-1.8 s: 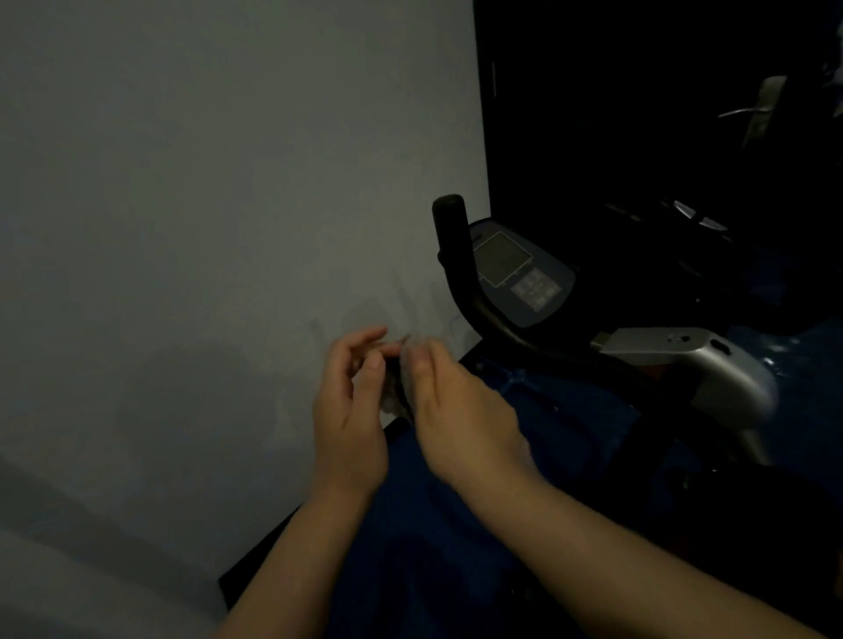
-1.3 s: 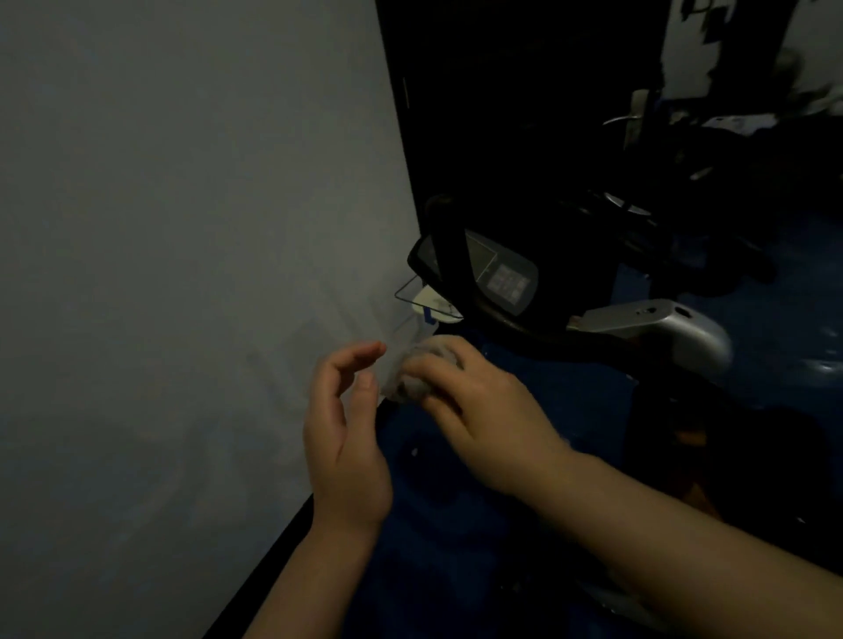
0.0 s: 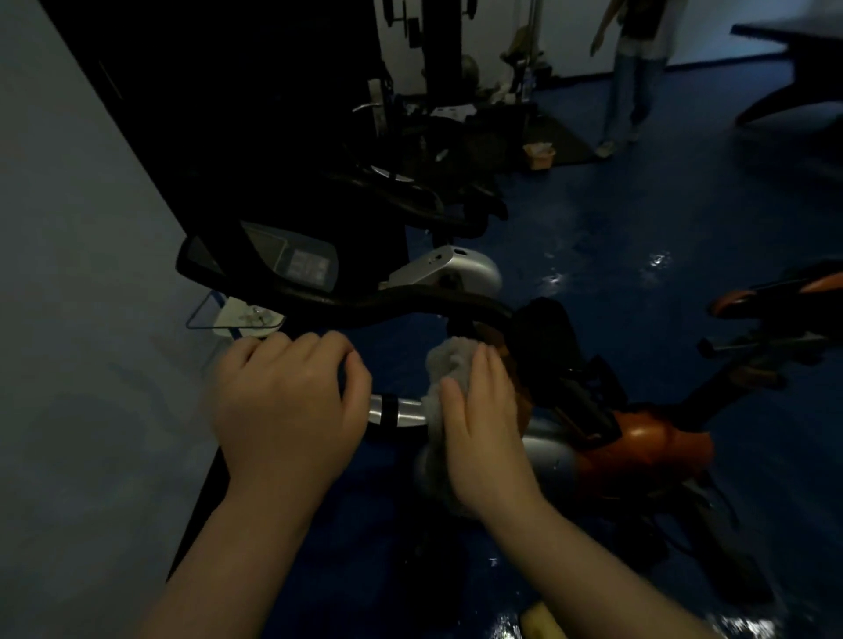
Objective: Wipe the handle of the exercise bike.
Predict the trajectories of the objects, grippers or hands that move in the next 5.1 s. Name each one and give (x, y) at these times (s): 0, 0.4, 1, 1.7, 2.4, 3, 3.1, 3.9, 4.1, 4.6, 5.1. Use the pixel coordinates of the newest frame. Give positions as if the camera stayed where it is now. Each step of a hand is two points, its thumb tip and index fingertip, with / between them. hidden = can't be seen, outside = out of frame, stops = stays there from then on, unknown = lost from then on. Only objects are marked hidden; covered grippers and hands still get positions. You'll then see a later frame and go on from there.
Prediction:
gray cleaning cloth: (448, 395) (458, 351) (449, 346) (390, 403) (297, 402) (428, 396) (430, 388) (429, 394) (423, 420) (297, 370) (440, 396)
left hand: (340, 348)/(332, 372) (343, 347)/(334, 367) (337, 342)/(331, 364) (257, 359)/(278, 320) (235, 377)/(248, 324) (290, 357)/(305, 334) (294, 358)/(312, 336) (268, 375)/(283, 333) (247, 373)/(259, 318) (255, 379)/(259, 317) (290, 377)/(255, 321)
right hand: (447, 378)/(474, 335) (455, 345)/(460, 359) (450, 335)/(463, 336) (319, 394)/(324, 396) (251, 350)/(244, 355) (427, 393)/(432, 404) (435, 363)/(416, 368) (426, 400)/(422, 367) (293, 389)/(302, 399) (306, 392)/(300, 381) (448, 371)/(468, 328)

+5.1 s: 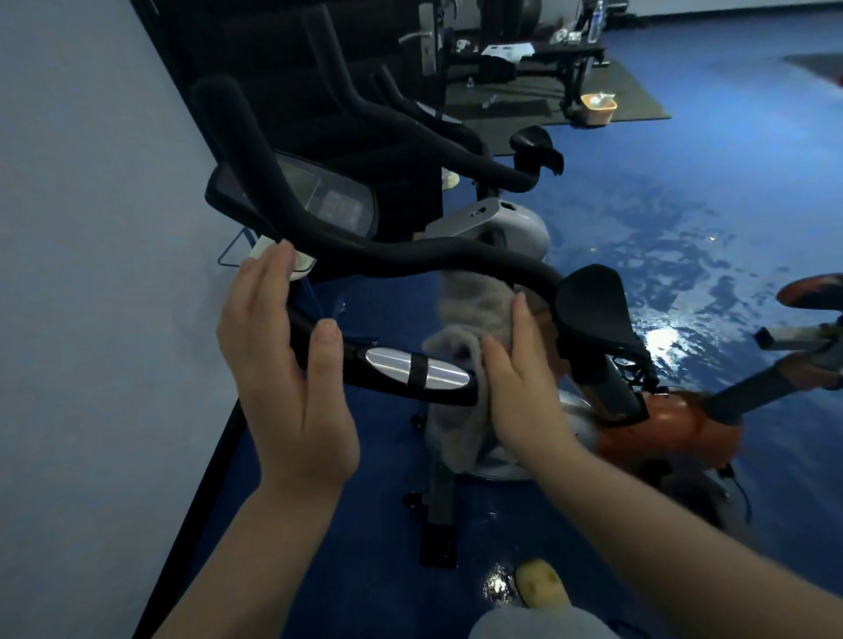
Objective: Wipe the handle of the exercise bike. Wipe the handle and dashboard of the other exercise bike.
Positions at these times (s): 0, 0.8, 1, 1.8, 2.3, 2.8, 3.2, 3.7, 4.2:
gray cleaning cloth: (470, 356) (742, 562) outside outside outside outside outside outside (773, 166)
left hand: (315, 319)/(280, 254) (728, 543)/(703, 483) outside/(830, 558) outside outside outside outside (838, 221)/(810, 230) (765, 201)/(739, 211)
right hand: (482, 331)/(509, 286) (752, 565)/(733, 545) outside outside outside outside outside outside (769, 154)/(756, 164)

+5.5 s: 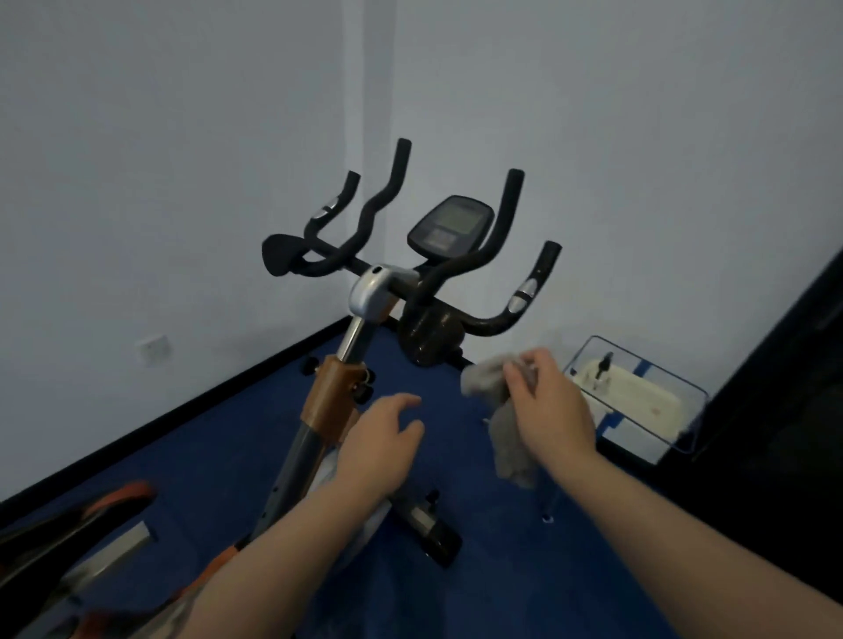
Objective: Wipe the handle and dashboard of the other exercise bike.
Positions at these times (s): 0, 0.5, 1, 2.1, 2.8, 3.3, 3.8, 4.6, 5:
gray cleaning cloth: (502, 408) (436, 325) (426, 322) (445, 323) (472, 305) (457, 324) (500, 326) (538, 277) (544, 267)
left hand: (419, 417)/(419, 391) (400, 327)/(411, 314) (387, 323)/(408, 315) (414, 300)/(422, 315) (426, 291)/(431, 304) (426, 298)/(427, 310) (479, 266)/(480, 280) (482, 294)/(484, 303) (481, 296)/(482, 304)
right hand: (510, 360)/(515, 372) (420, 360)/(418, 349) (429, 332)/(426, 321) (441, 322)/(447, 303) (478, 300)/(467, 305) (446, 320)/(445, 310) (506, 323)/(481, 300) (536, 250)/(546, 256) (542, 233)/(548, 253)

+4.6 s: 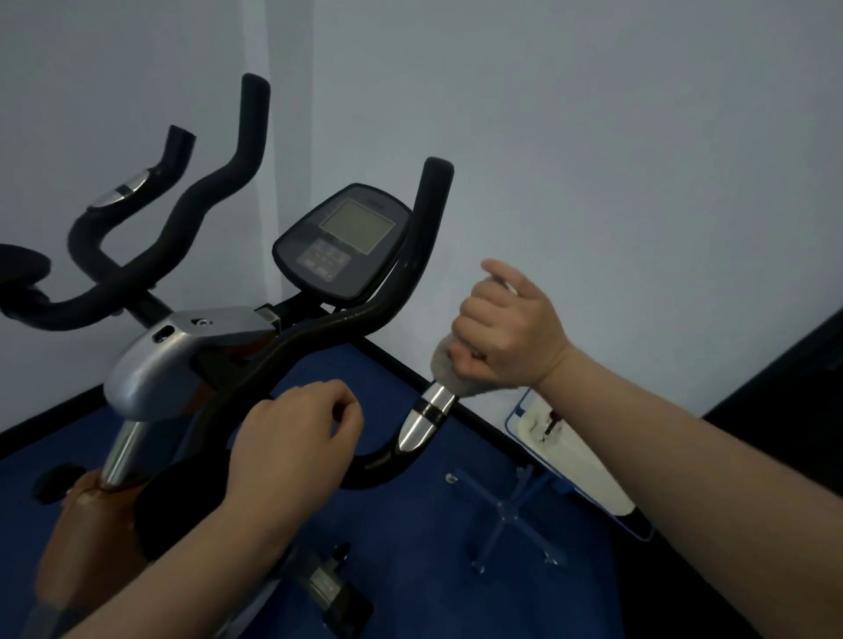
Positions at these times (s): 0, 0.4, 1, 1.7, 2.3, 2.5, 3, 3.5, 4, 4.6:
gray cleaning cloth: (458, 365) (471, 348) (406, 449) (280, 439) (260, 392) (269, 390) (284, 378) (222, 374) (336, 326) (322, 330)
left hand: (352, 398)/(354, 417) (350, 401)/(350, 420) (312, 394)/(324, 383) (166, 426)/(186, 414) (177, 430)/(176, 419) (182, 430)/(176, 423) (141, 450)/(163, 460) (159, 441)/(175, 448) (253, 344)/(243, 328) (228, 357)/(219, 337)
right hand: (459, 317)/(476, 324) (470, 289)/(482, 318) (393, 461)/(386, 410) (264, 420)/(274, 402) (203, 373)/(231, 355) (247, 363)/(226, 348) (231, 353)/(231, 348) (172, 387)/(179, 377) (327, 278)/(352, 282) (326, 298)/(316, 290)

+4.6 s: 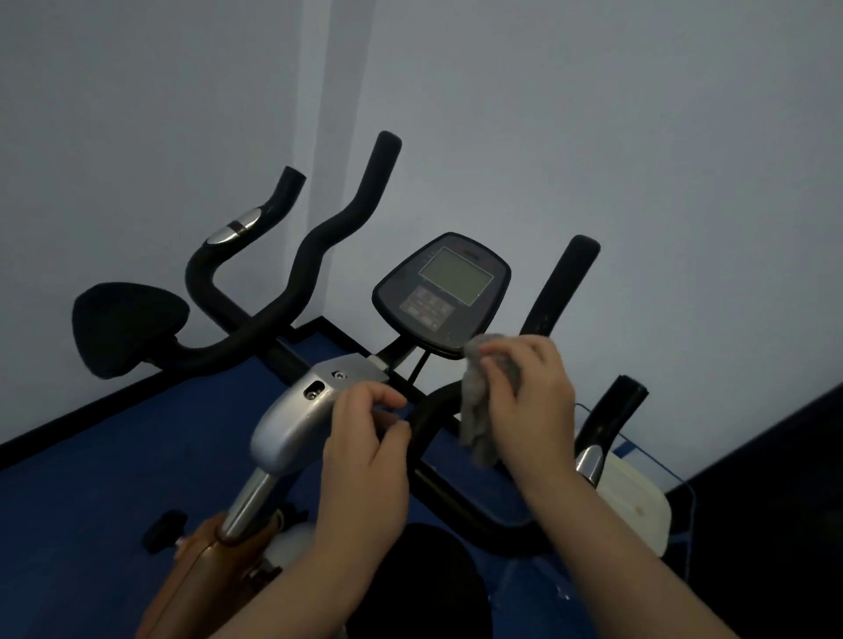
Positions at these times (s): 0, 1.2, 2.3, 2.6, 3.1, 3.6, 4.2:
gray cleaning cloth: (481, 395) (574, 277) (572, 290) (560, 323) (509, 368) (394, 445) (381, 413)
left hand: (401, 422)/(411, 408) (467, 368)/(464, 373) (468, 369)/(466, 381) (467, 368)/(468, 383) (422, 360)/(437, 359) (357, 429)/(374, 422) (345, 467)/(360, 463)
right hand: (485, 364)/(474, 356) (584, 270)/(582, 256) (610, 267)/(612, 253) (584, 312)/(574, 306) (523, 356)/(520, 337) (385, 450)/(370, 432) (366, 408)/(357, 404)

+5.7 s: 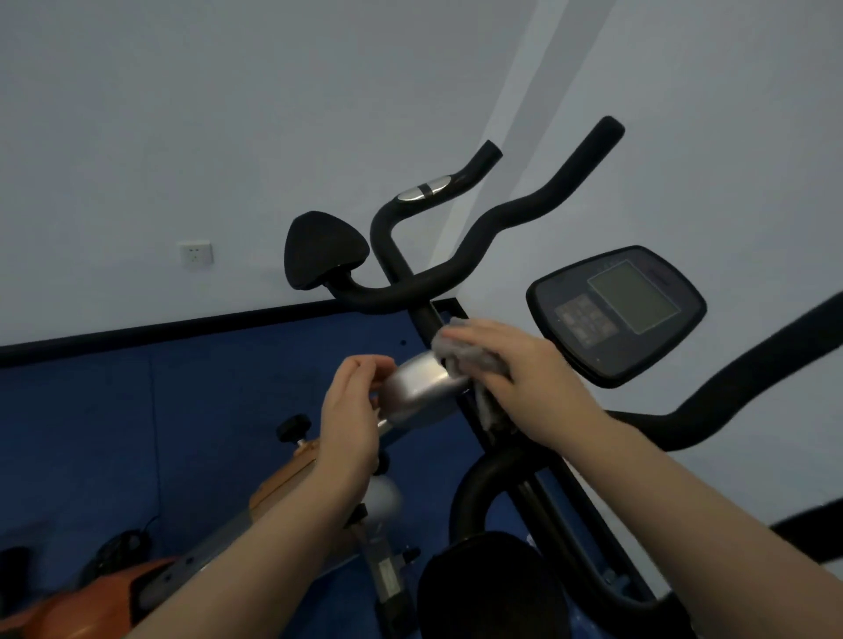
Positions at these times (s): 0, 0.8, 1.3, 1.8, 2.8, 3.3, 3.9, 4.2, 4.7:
gray cleaning cloth: (472, 362) (467, 353) (468, 373) (599, 334) (547, 316) (611, 254) (633, 271) (557, 310) (592, 273)
left hand: (367, 361)/(393, 366) (435, 307)/(450, 311) (440, 314)/(454, 315) (527, 308)/(529, 313) (517, 327)/(512, 338) (517, 324)/(515, 335) (514, 327)/(512, 336) (516, 329)/(512, 340) (503, 318)/(501, 327)
right hand: (471, 362)/(440, 331) (484, 330)/(481, 341) (467, 360)/(475, 353) (619, 306)/(624, 321) (538, 325)/(565, 279) (598, 248)/(640, 224) (619, 264)/(674, 245) (541, 310)/(593, 275) (581, 261)/(625, 237)

